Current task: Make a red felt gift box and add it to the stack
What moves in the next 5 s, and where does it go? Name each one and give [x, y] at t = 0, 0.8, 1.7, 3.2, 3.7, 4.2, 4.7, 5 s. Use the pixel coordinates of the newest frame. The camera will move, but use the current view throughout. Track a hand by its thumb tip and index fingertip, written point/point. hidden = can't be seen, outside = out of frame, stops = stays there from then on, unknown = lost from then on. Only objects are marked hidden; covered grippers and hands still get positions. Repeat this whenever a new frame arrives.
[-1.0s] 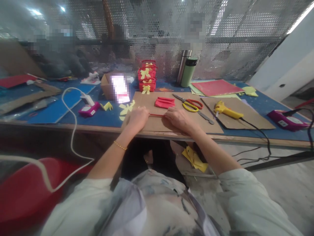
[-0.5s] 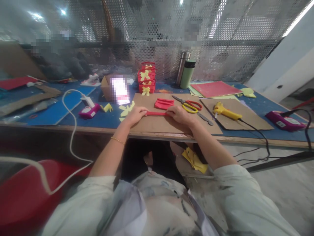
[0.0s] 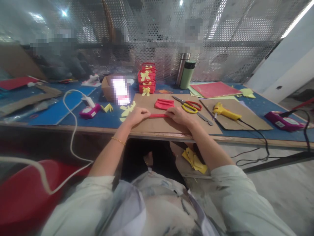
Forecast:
long red felt strip: [157, 115] [160, 116] [161, 114] [177, 90] [180, 89] [178, 91] [176, 92] [175, 93]
folded red felt box: [164, 104] [164, 104] [164, 104] [163, 102] [162, 105] [160, 107] [155, 107] [158, 106]
left hand: [150, 115]/[150, 118] [159, 116]/[157, 119] [150, 116]/[148, 120] [170, 109]/[169, 109] [162, 109]/[159, 113] [158, 112]/[160, 110] [148, 106]/[152, 109] [159, 111]/[160, 109]
right hand: [167, 113]/[166, 117] [163, 115]/[163, 118] [175, 110]/[174, 111] [184, 97]/[182, 103] [186, 96]/[184, 101] [184, 97]/[182, 103] [182, 99]/[181, 104] [181, 99]/[180, 105]

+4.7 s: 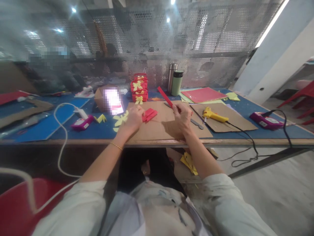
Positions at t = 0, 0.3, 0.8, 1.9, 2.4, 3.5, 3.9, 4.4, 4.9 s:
long red felt strip: [167, 100] [167, 101] [165, 118] [166, 126] [165, 127] [170, 121] stops
yellow hot glue gun: [212, 115] [212, 115] [212, 115] [212, 115] [212, 115] [211, 115] [210, 112] [179, 125] [178, 125]
left hand: [142, 115]/[145, 117] [153, 118]/[153, 116] [146, 122]/[151, 124] [149, 125]/[153, 124] [150, 128]/[159, 126] [149, 126]/[156, 122] stops
right hand: [173, 106]/[172, 110] [172, 107]/[172, 112] [174, 120]/[170, 120] [176, 126]/[173, 127] [173, 125]/[170, 126] [208, 118]/[209, 115] [207, 114]/[206, 121] [178, 128]/[180, 135] unknown

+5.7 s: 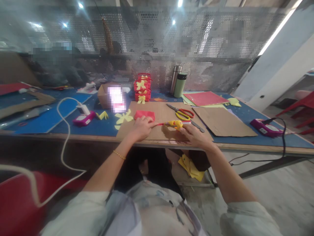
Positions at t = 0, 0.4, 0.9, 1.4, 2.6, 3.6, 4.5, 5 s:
yellow hot glue gun: [179, 125] [183, 124] [184, 124] [186, 124] [193, 123] [198, 123] [204, 122] [206, 122]
right hand: [179, 128]/[178, 133] [182, 128]/[182, 132] [184, 127]/[184, 132] [185, 127]/[185, 132] [193, 126]/[193, 132] [199, 126]/[198, 132] [205, 126]/[204, 131] [207, 126]/[206, 131]

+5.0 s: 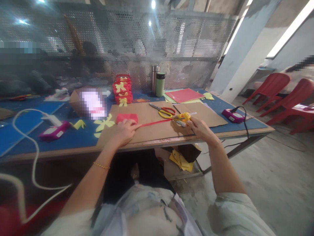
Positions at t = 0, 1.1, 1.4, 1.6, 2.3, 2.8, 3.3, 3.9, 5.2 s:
yellow hot glue gun: [186, 118] [177, 120] [163, 122] [157, 123] [155, 123] [157, 124] [199, 112] [202, 116] [203, 117]
right hand: [188, 122]/[188, 126] [178, 123]/[178, 128] [165, 125]/[166, 130] [159, 126]/[160, 131] [156, 127]/[156, 131] [158, 127]/[158, 132] [199, 115]/[198, 118] [199, 113]/[199, 112] [152, 124]/[150, 129]

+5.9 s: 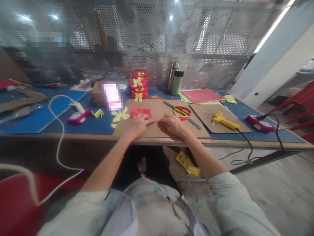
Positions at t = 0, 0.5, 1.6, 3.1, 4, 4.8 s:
right hand: [165, 122]/[159, 124] [177, 116]/[171, 119] [181, 114]/[175, 117] [177, 117]/[171, 119] [171, 118]/[165, 120] [160, 119]/[154, 122]

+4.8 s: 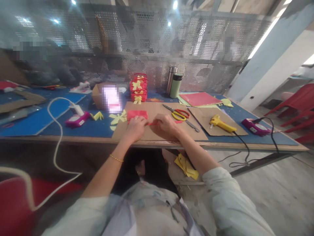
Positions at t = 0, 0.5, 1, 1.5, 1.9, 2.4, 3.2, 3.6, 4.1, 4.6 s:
yellow hot glue gun: [221, 123] [221, 123] [221, 123] [221, 123] [221, 123] [219, 121] [163, 120] [159, 121] stops
left hand: [144, 124]/[148, 124] [142, 122]/[148, 118] [139, 124]/[143, 122] [139, 124]/[143, 122] [140, 124]/[142, 123] [139, 125]/[142, 127] stops
right hand: [159, 121]/[153, 124] [156, 124]/[156, 126] [155, 123]/[155, 124] [161, 119]/[159, 122] [197, 116]/[193, 116] [219, 124]/[218, 127] [163, 122]/[165, 129] stops

